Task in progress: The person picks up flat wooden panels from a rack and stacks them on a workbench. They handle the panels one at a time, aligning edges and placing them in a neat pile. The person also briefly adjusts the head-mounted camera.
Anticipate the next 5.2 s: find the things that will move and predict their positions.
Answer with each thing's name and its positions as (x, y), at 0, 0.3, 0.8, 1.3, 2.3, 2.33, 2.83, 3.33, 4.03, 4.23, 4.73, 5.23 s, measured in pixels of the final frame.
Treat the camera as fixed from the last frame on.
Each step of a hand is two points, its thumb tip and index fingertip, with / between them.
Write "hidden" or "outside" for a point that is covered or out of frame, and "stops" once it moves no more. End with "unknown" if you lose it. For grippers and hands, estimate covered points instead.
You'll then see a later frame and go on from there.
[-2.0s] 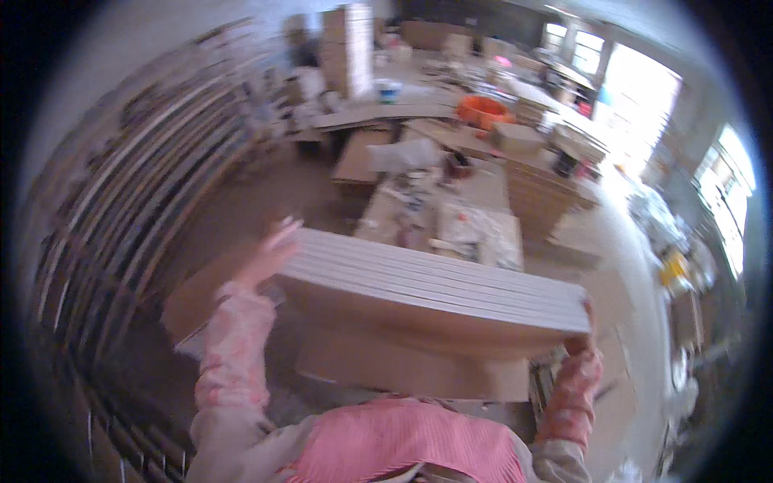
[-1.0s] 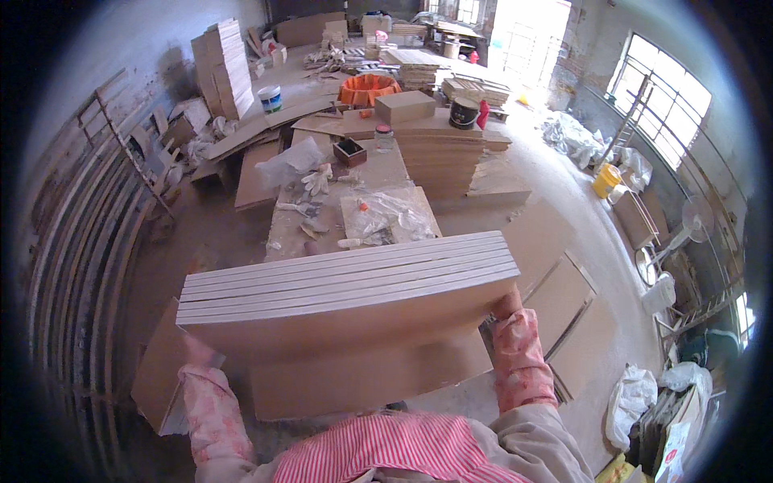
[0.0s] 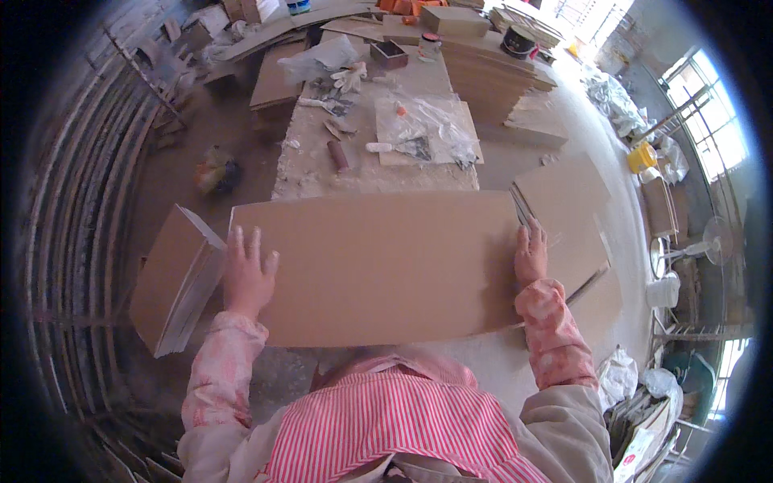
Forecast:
stack of brown wooden panels: (380, 268) (377, 266) (399, 270) (401, 259) stops
left hand: (275, 257)/(256, 231) (366, 345)/(382, 303) (366, 342)/(391, 306) (495, 373)/(493, 361) outside outside (686, 460)/(665, 467) (537, 352)/(526, 355) (498, 289)/(489, 289) (487, 274)/(475, 278) (472, 259)/(453, 273) (456, 243)/(448, 259)
right hand: (522, 232)/(529, 221) (528, 279)/(538, 261) (539, 370)/(543, 358) (508, 405)/(507, 403) outside outside (682, 428)/(680, 428) (661, 470)/(637, 481) (647, 412)/(628, 417) (654, 415)/(637, 418) (682, 389)/(674, 388) (649, 278)/(646, 271)

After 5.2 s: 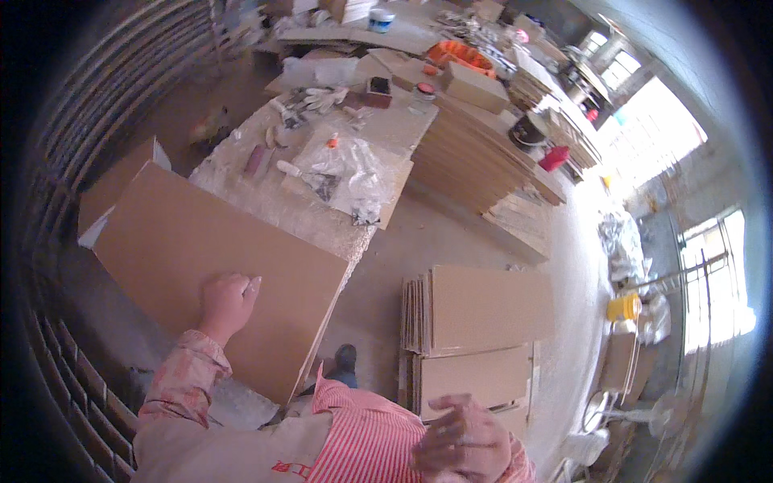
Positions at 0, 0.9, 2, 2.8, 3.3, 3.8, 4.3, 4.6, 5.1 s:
putty knife with pale handle: (308, 178) (308, 178) (278, 144) (398, 241) (394, 243) (393, 245) (382, 241) (374, 248) (370, 245)
clear plastic sheet: (347, 173) (347, 173) (348, 172) (356, 157) stops
left hand: (257, 282)/(245, 292) (284, 201)/(280, 193) (277, 167)/(268, 166) (347, 242)/(347, 228) (340, 248)/(346, 229) stops
right hand: (420, 476)/(419, 463) (386, 208)/(384, 203) (376, 128)/(377, 131) (408, 242)/(405, 253) (401, 244)/(397, 252) (402, 246)/(396, 253) (389, 245)/(384, 253) (379, 255)/(374, 260) (373, 253)/(369, 259)

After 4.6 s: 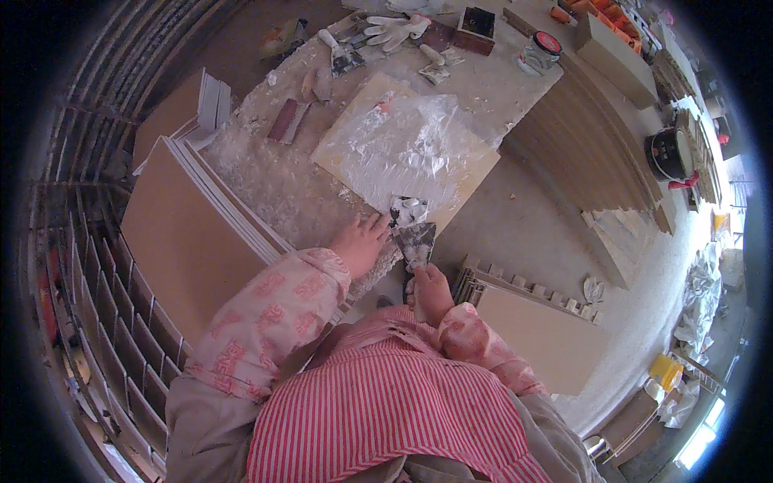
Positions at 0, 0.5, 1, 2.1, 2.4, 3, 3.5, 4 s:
putty knife with pale handle: (417, 252) (412, 250) (431, 236) (478, 230) (470, 222) (392, 208) (394, 213) (459, 213)
small square metal scraper: (408, 211) (407, 209) (405, 212) (403, 215) (359, 180) (335, 138) (326, 131) (404, 208)
left hand: (373, 248)/(383, 228) (373, 250)/(383, 228) (370, 253)/(385, 228) (384, 221)/(378, 224) (342, 183)/(339, 183) (317, 156)/(322, 154) (306, 149)/(313, 145) (385, 208)/(386, 208)
right hand: (417, 267)/(411, 271) (410, 265)/(403, 269) (426, 249)/(418, 253) (483, 265)/(480, 251) (484, 243)/(478, 244) (396, 227)/(397, 231) (402, 230)/(396, 240) (460, 223)/(453, 227)

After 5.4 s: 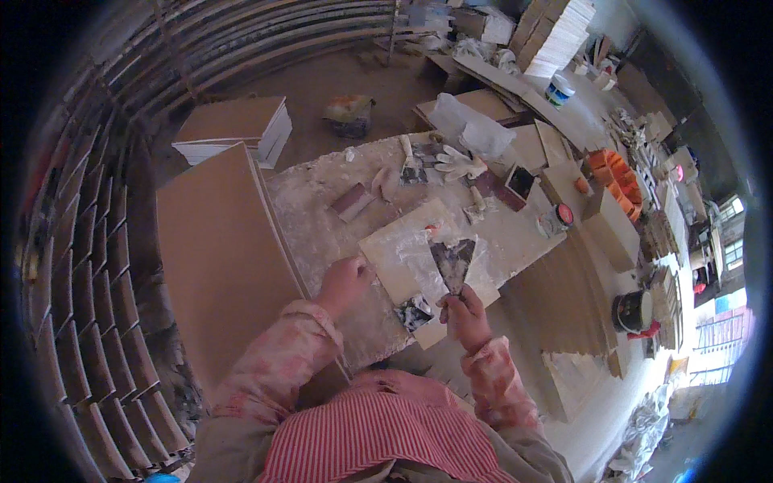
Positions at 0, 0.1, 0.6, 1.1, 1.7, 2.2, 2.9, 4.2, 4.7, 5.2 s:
putty knife with pale handle: (454, 273) (444, 256) (328, 173) (315, 178) (322, 176) (328, 177) (350, 191) (353, 174) (381, 175) (378, 186)
putty knife with pale handle: (412, 167) (412, 167) (412, 167) (419, 166) (420, 145) (399, 170) (354, 159) (381, 172) (416, 198) (397, 184)
left hand: (374, 272)/(363, 273) (386, 276)/(376, 277) (349, 212)/(344, 203) (330, 195)/(324, 204) (332, 196)/(327, 202) (335, 201)/(328, 198) (346, 214)/(342, 212) (349, 188)/(363, 213) (375, 203)/(365, 188) (387, 209)/(379, 207)
right hand: (451, 297)/(444, 296) (440, 281)/(434, 277) (390, 205)/(386, 203) (411, 167)/(415, 163) (418, 152)/(420, 143) (405, 204)/(401, 187) (373, 177)/(368, 159) (380, 201)/(377, 197) (424, 215)/(416, 230) (409, 202)/(404, 223)

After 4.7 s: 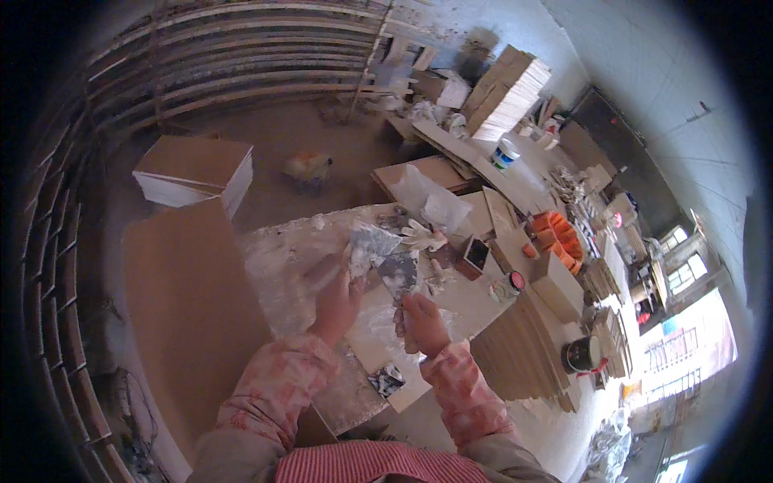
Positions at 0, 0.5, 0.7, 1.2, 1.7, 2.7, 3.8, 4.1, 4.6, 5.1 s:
putty knife with pale handle: (366, 254) (365, 265) (375, 266) (370, 257) (363, 256) (387, 268) (390, 272) (376, 268) (380, 270) (374, 266)
putty knife with pale handle: (399, 278) (390, 267) (403, 269) (410, 266) (424, 261) (405, 294) (397, 263) (413, 261) (407, 267) (410, 285)
left hand: (359, 281)/(348, 265) (373, 289)/(364, 285) (376, 292)/(368, 289) (370, 288)/(362, 280) (360, 279)/(363, 291) (367, 287)/(379, 306) (381, 282)/(381, 311) (369, 279)/(375, 301) (377, 283)/(379, 312) (371, 289)/(370, 289)
right hand: (406, 294)/(397, 307) (401, 285)/(394, 304) (412, 293)/(404, 311) (405, 294)/(399, 311) (419, 278)/(409, 292) (415, 284)/(407, 300) (397, 292)/(394, 290) (409, 290)/(419, 268) (396, 298)/(399, 295) (415, 300)/(408, 311)

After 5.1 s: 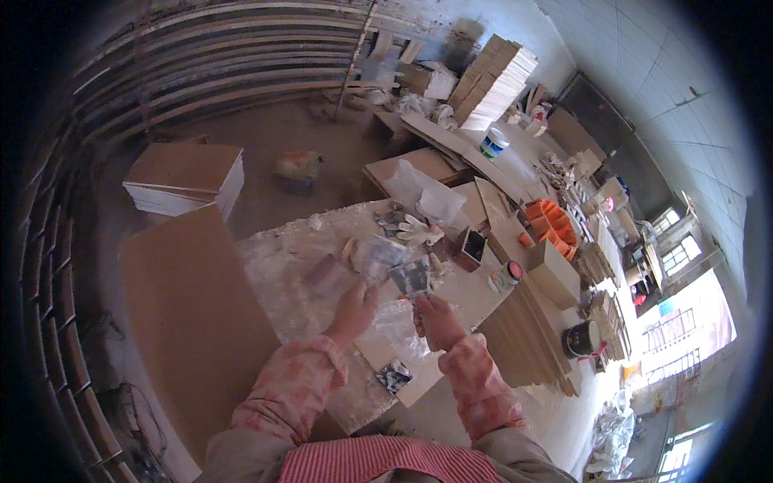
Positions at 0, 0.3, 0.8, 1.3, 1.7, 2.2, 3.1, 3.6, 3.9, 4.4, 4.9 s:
putty knife with pale handle: (376, 264) (377, 273) (402, 292) (388, 277) (385, 272) (355, 259) (304, 262) (311, 261) (318, 261) (372, 273) (448, 340)
putty knife with pale handle: (413, 281) (397, 262) (410, 265) (430, 249) (406, 266) (387, 217) (439, 267) (408, 257) stops
small tube with orange cap: hidden hidden hidden hidden hidden hidden (400, 300) (400, 300) (400, 299) (425, 313) (467, 364)
left hand: (373, 287)/(372, 288) (383, 299)/(377, 295) (388, 306)/(383, 328) (378, 285)/(382, 314) (376, 284)/(386, 310) (355, 279)/(348, 279) (331, 274)/(329, 284) (330, 274)/(330, 290) (337, 273)/(336, 287) (382, 295)/(375, 302) (455, 368)/(451, 369)
right hand: (418, 296)/(412, 308) (416, 279)/(412, 297) (423, 285)/(418, 309) (425, 278)/(420, 289) (413, 290)/(410, 276) (386, 247)/(380, 255) (444, 286)/(445, 281) (421, 286)/(424, 287) (402, 294)/(416, 293) (428, 313)/(427, 309) (464, 369)/(466, 364)

